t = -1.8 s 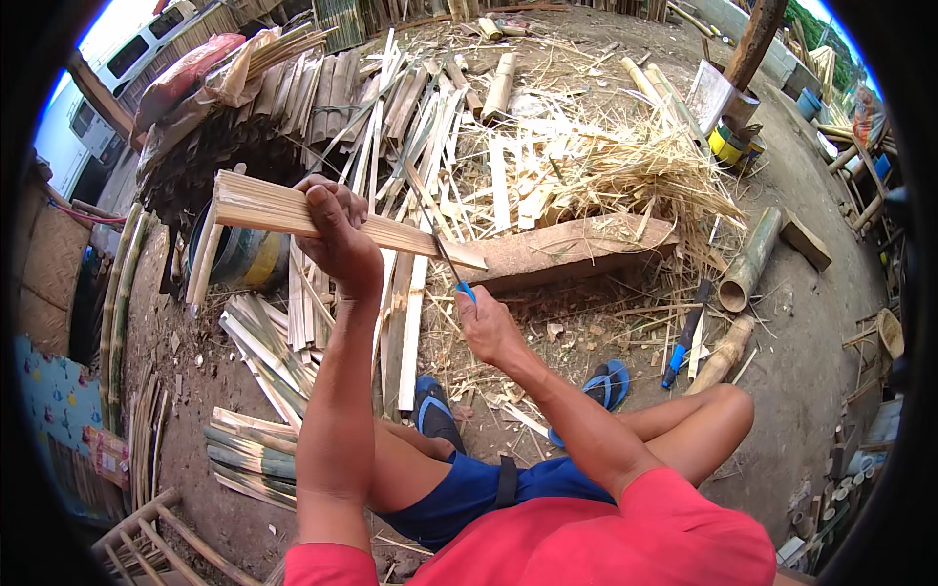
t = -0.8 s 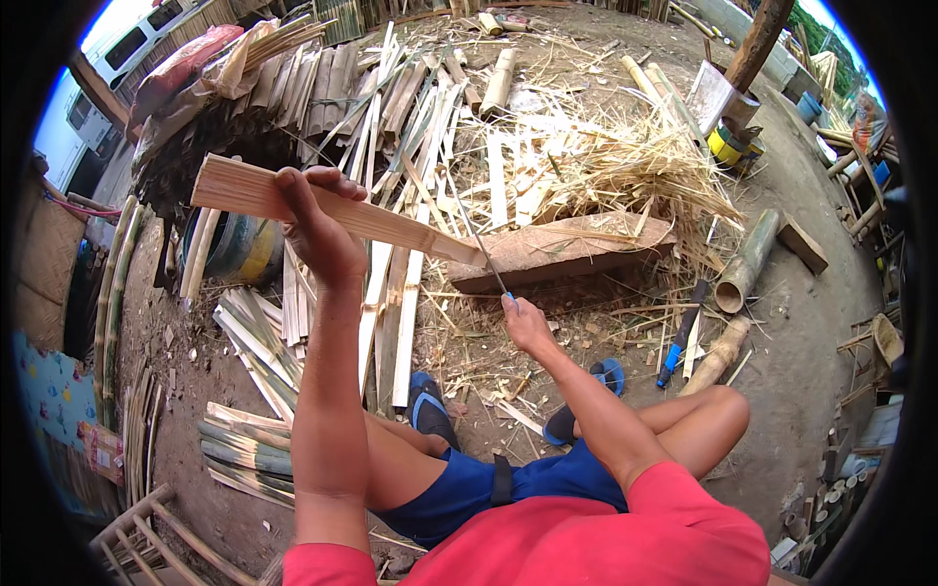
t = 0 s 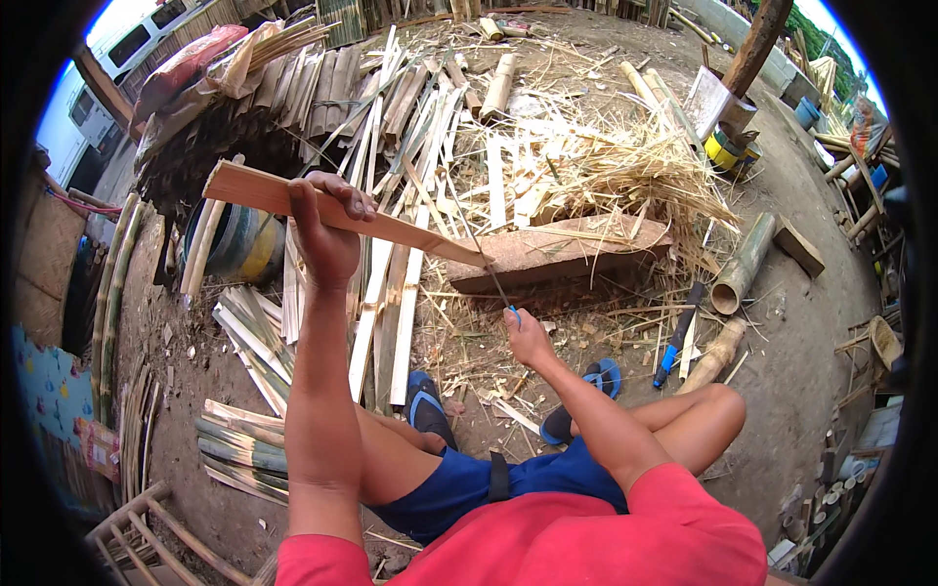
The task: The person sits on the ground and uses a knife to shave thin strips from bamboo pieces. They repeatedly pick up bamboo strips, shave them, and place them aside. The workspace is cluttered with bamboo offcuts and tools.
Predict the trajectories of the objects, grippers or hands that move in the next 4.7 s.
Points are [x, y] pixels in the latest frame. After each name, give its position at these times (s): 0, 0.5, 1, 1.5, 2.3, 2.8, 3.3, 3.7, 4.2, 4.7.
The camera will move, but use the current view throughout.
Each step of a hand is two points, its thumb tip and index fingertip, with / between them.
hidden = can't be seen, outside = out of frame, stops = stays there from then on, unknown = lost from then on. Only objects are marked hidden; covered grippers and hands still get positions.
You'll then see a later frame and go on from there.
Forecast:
long knife with blue handle: [491, 274] [511, 292] [426, 255] [469, 263] [476, 259] [478, 261] [473, 288] [399, 313] [382, 319] [436, 314]
flat green-backed bamboo slat: [361, 221] [365, 216] [355, 221] [360, 186] [361, 180] [357, 186] [303, 170] [287, 336] [255, 459] [263, 452]
left hand: [283, 187]/[338, 193] [310, 180]/[346, 180] [332, 190]/[329, 168] [350, 169]/[356, 140] [360, 158]/[354, 162] [354, 162]/[344, 165] [312, 182]/[302, 179] [318, 350]/[308, 357] [241, 470]/[233, 483] unknown
right hand: [506, 307]/[514, 318] [523, 327]/[530, 340] [459, 316]/[470, 321] [495, 321]/[501, 332] [490, 298]/[497, 315] [487, 300]/[494, 314] [501, 325]/[511, 345] [440, 338]/[458, 348] [432, 348]/[449, 353] [478, 341]/[489, 356]

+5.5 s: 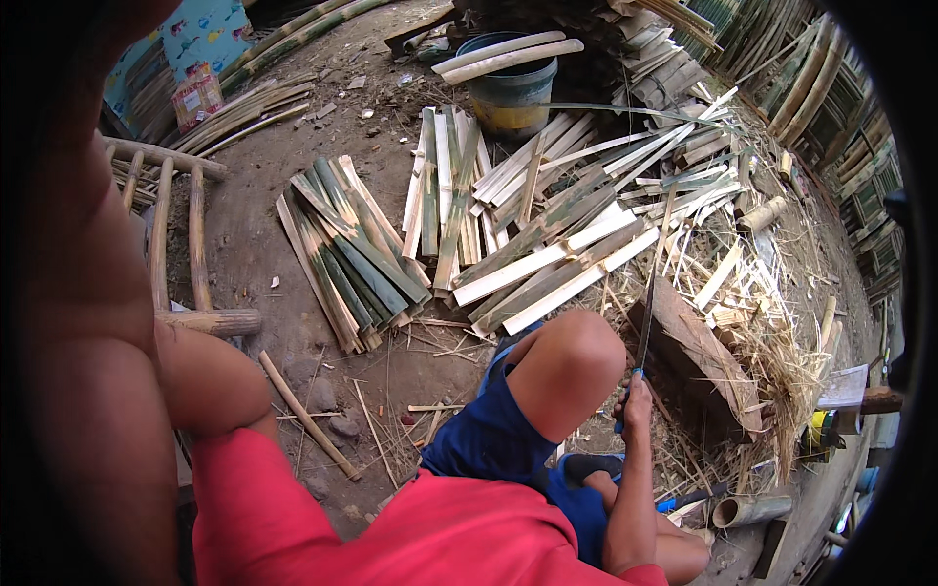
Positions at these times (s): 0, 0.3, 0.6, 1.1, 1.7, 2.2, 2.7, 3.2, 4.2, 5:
long knife with blue handle: [645, 334] [637, 337] [631, 339] [628, 338] [672, 362] [746, 350] [838, 311] [798, 303] [768, 301] [697, 304]
flat green-backed bamboo slat: [525, 243] [525, 243] [525, 243] [543, 235] [743, 202] [796, 282] [809, 289] [817, 310] [809, 289] [794, 271]
right hand: [639, 373]/[626, 387] [630, 374]/[617, 387] [624, 373]/[612, 387] [620, 376]/[608, 387] [644, 402]/[641, 406] [705, 417]/[713, 404] [777, 398]/[798, 384] [751, 383]/[759, 382] [757, 346]/[762, 349] [684, 345]/[691, 347]

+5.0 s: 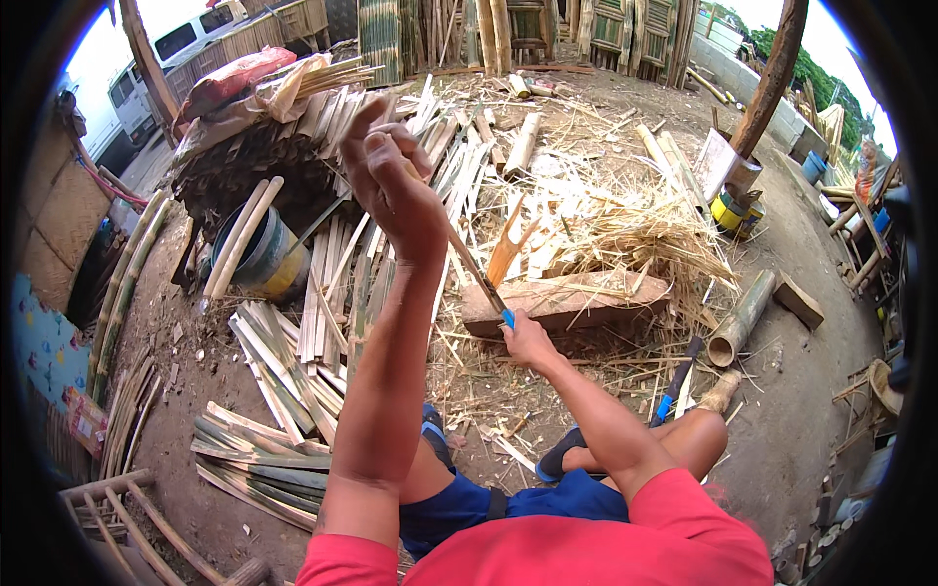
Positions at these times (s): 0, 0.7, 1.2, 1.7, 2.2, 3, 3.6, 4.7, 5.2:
long knife with blue handle: [488, 289] [479, 294] [568, 287] [496, 283] [477, 287] [470, 285] [482, 297] [522, 331] [453, 270]
flat green-backed bamboo slat: [447, 231] [406, 238] [394, 233] [426, 246] [425, 263] [418, 251] [403, 250] [403, 251] [419, 242]
thin forked bamboo shaving: [503, 256] [458, 256] [596, 328] [665, 289] stops
left hand: [395, 131]/[383, 95] [342, 177]/[325, 151] [319, 168]/[314, 152] [357, 183]/[383, 180] [345, 214]/[378, 206] [334, 185]/[362, 196] [323, 184]/[339, 186] [272, 222]/[359, 162] [383, 185]/[372, 191]
right hand: [509, 326]/[518, 319] [499, 337]/[507, 328] [566, 336]/[576, 337] [525, 354]/[523, 356] [498, 347]/[507, 361] [481, 333]/[491, 346] [505, 350]/[511, 361] [536, 365]/[538, 382] [480, 333]/[485, 346]

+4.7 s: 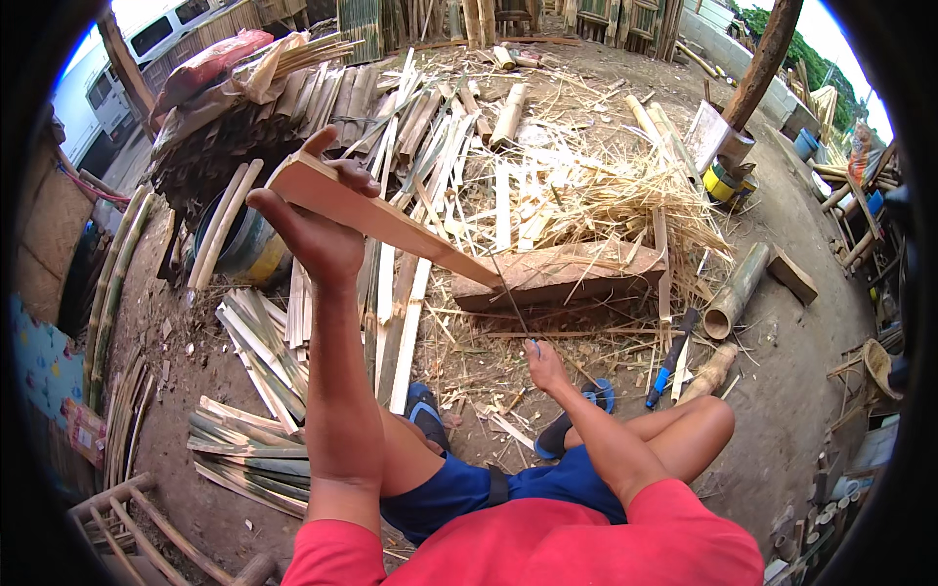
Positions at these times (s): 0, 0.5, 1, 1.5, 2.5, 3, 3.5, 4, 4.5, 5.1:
long knife with blue handle: [514, 305] [441, 243] [454, 249] [464, 253] [574, 300] [531, 309] [474, 267] [440, 241] [445, 252] [506, 283]
flat green-backed bamboo slat: [385, 224] [403, 214] [396, 207] [407, 200] [395, 186] [417, 172] [403, 213] [415, 226] [408, 215] [421, 214]
left hand: [240, 203]/[334, 131] [360, 152]/[349, 160] [352, 147]/[340, 159] [362, 166]/[377, 168] [401, 187]/[356, 171] [448, 200]/[438, 197] [341, 147]/[347, 138] [372, 175]/[380, 187] [343, 167]/[381, 161] [348, 175]/[409, 184]
right hand: [531, 339]/[533, 357] [472, 310]/[478, 323] [483, 318]/[490, 330] [506, 322]/[512, 338] [573, 336]/[565, 351] [533, 356]/[536, 361] [494, 328]/[501, 333] [474, 316]/[481, 314] [487, 321]/[495, 327] [516, 321]/[521, 334]

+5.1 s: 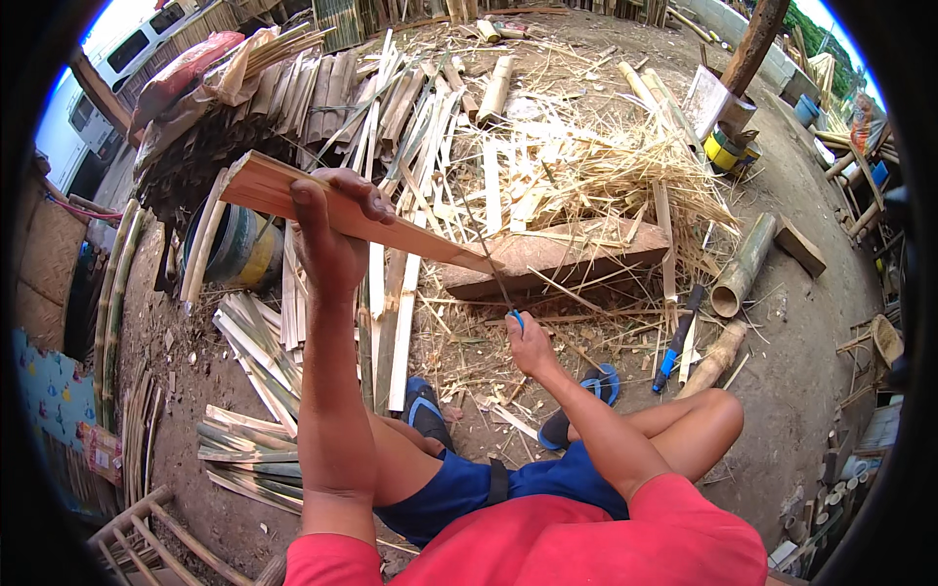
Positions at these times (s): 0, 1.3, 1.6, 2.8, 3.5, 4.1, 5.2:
long knife with blue handle: [495, 274] [499, 279] [467, 252] [496, 291] [468, 253] [507, 290] [365, 361]
flat green-backed bamboo slat: [374, 224] [364, 231] [372, 204] [356, 205] [369, 191] [368, 180] [252, 459]
left hand: [284, 193]/[358, 190] [302, 220]/[318, 175] [333, 189]/[338, 167] [354, 174]/[338, 174] [392, 173]/[372, 171] [414, 192]/[404, 187] [305, 457]/[299, 470]
right hand: [508, 315]/[515, 327] [506, 316]/[514, 331] [495, 327]/[503, 336] [496, 315]/[507, 324] [494, 314]/[501, 328] [517, 319]/[524, 339] [399, 377]/[415, 375]

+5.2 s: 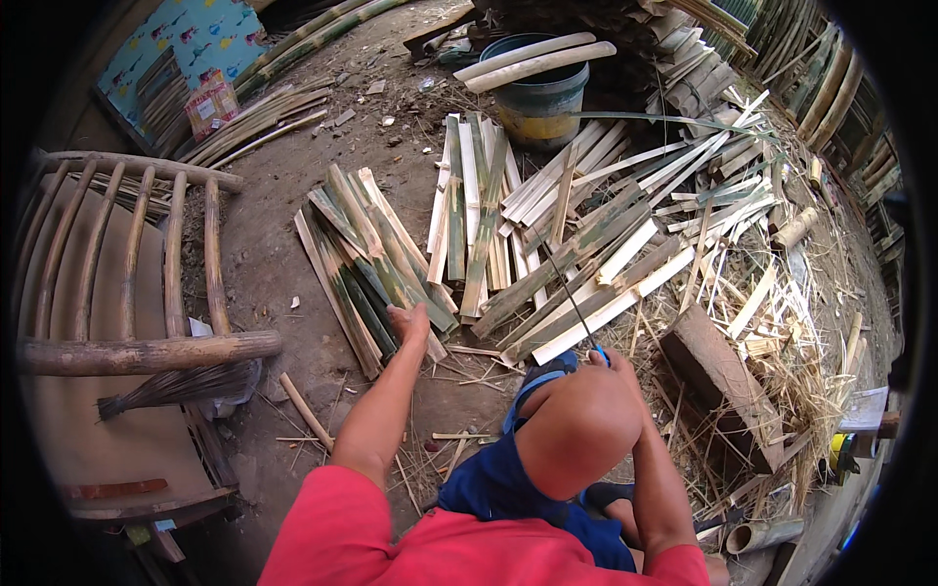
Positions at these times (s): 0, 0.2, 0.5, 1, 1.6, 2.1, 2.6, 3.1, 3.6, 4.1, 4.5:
long knife with blue handle: [577, 311] [575, 307] [575, 310] [615, 316] [731, 381] [767, 419] [809, 396] [837, 377] [886, 360] [782, 379] [743, 362]
flat green-backed bamboo slat: [384, 264] [345, 278] [353, 282] stops
bamboo slat with ridged node: [539, 281] [539, 281] [539, 281] [571, 257] [792, 219] [860, 362] [858, 423] [868, 411] [863, 390] [855, 392] [859, 377]
left hand: [419, 305]/[396, 306] [376, 304]/[344, 307] [455, 304]/[445, 285] [532, 300]/[529, 286] [833, 195]/[782, 104] unknown
right hand: [592, 355]/[595, 363] [591, 350]/[593, 358] [588, 353]/[593, 361] [619, 371]/[621, 383] [698, 430]/[687, 438] [721, 469]/[734, 458] [770, 461]/[781, 452] [786, 455]/[794, 451] [804, 452]/[815, 447] [774, 402]/[778, 404] [732, 388]/[738, 391]

